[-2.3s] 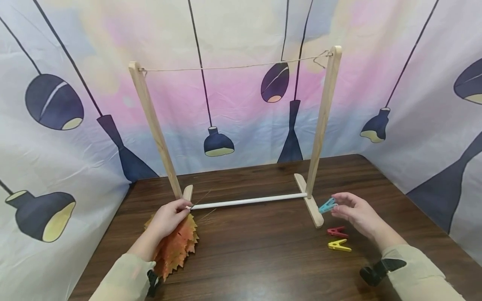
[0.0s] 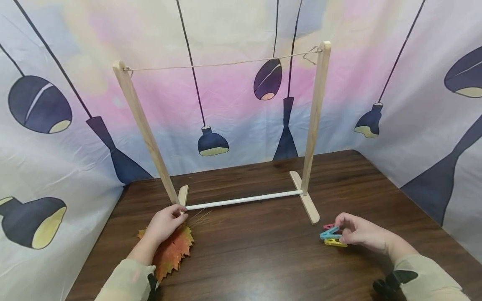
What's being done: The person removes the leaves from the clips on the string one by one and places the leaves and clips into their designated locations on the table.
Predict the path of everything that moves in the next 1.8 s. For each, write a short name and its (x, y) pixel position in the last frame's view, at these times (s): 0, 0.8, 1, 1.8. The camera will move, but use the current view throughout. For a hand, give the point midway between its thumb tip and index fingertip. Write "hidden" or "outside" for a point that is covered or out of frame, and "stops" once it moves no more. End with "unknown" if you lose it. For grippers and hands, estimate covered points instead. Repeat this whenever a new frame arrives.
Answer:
blue clothespin: (330, 234) (334, 246) (335, 249) (336, 256)
right hand: (334, 235) (339, 245) (339, 247) (341, 253)

